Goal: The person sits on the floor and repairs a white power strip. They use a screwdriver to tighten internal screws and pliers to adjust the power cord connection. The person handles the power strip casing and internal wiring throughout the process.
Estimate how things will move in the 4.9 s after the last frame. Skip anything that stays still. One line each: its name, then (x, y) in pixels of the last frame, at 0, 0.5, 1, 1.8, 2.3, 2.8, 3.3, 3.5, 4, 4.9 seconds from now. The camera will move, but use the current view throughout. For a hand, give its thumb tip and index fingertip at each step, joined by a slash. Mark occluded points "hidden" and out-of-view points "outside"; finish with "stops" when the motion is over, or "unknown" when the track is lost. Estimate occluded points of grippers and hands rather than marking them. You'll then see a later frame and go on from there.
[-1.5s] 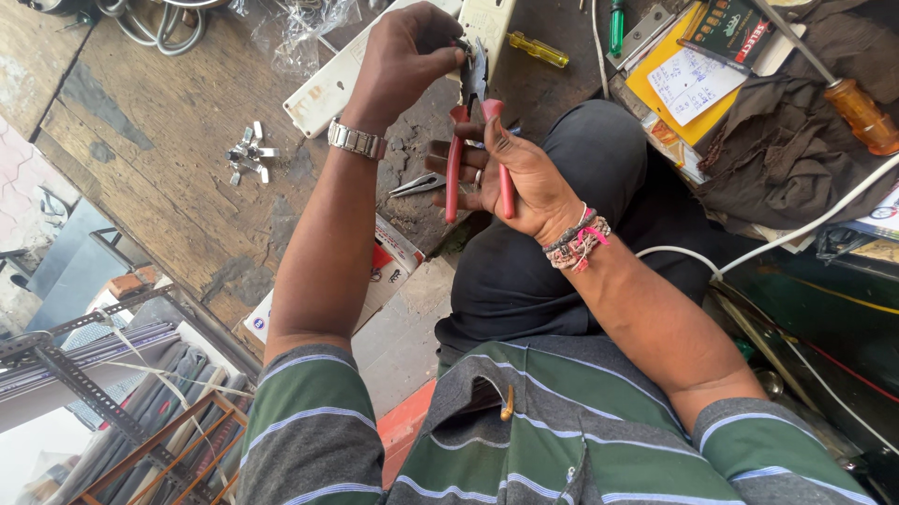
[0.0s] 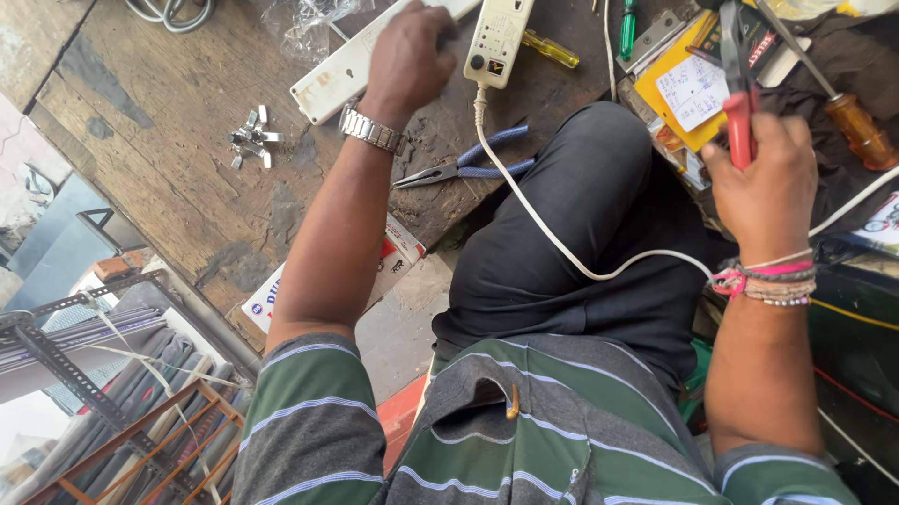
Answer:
red-handled cutting pliers: (739, 101) (700, 83) (562, 12) (514, 16) (547, 9) (561, 12) (536, 21) (535, 21) (534, 22) (767, 97)
left hand: (449, 47)/(452, 38) (490, 51)/(497, 53) (497, 46)/(491, 48) (499, 44)/(493, 40) (484, 31)/(480, 24) (489, 88)/(496, 40) (435, 58)/(437, 55) (462, 62)/(464, 57) (463, 75)/(463, 65) (454, 52)/(453, 58)
right hand: (704, 155)/(731, 140) (660, 129)/(678, 115) (530, 33)/(542, 20) (500, 56)/(516, 47) (514, 36)/(523, 36) (522, 31)/(535, 17) (521, 56)/(544, 32) (519, 58)/(542, 33) (520, 58)/(541, 36) (742, 148)/(770, 113)

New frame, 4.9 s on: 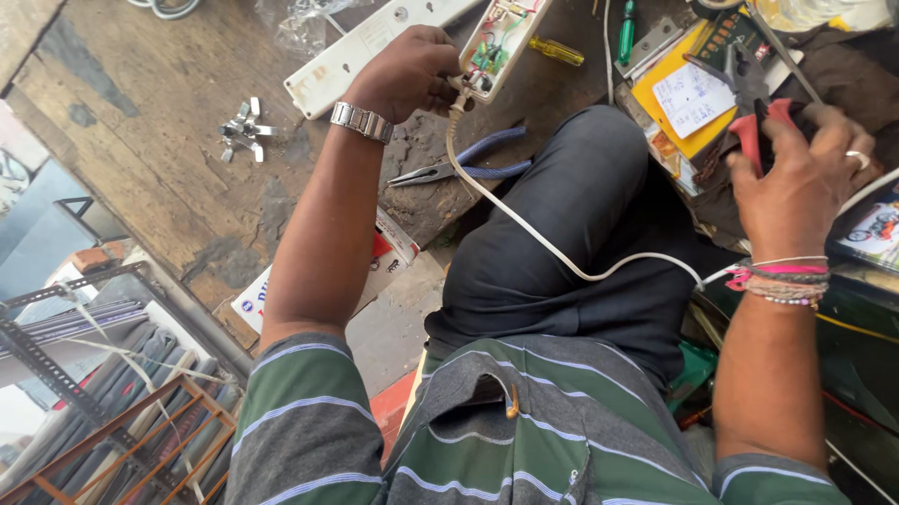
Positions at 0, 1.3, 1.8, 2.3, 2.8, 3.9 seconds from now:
red-handled cutting pliers: (759, 115) (760, 134) stops
left hand: (459, 61)/(458, 67) (478, 82)/(473, 61) (474, 82)/(471, 65) (473, 82)/(470, 65) (472, 78)/(471, 59) (475, 78)/(474, 55)
right hand: (734, 163)/(761, 131) (502, 82)/(496, 67) (492, 83)/(495, 63) (489, 88)/(497, 73) (486, 101)/(491, 82) (481, 108)/(495, 89)

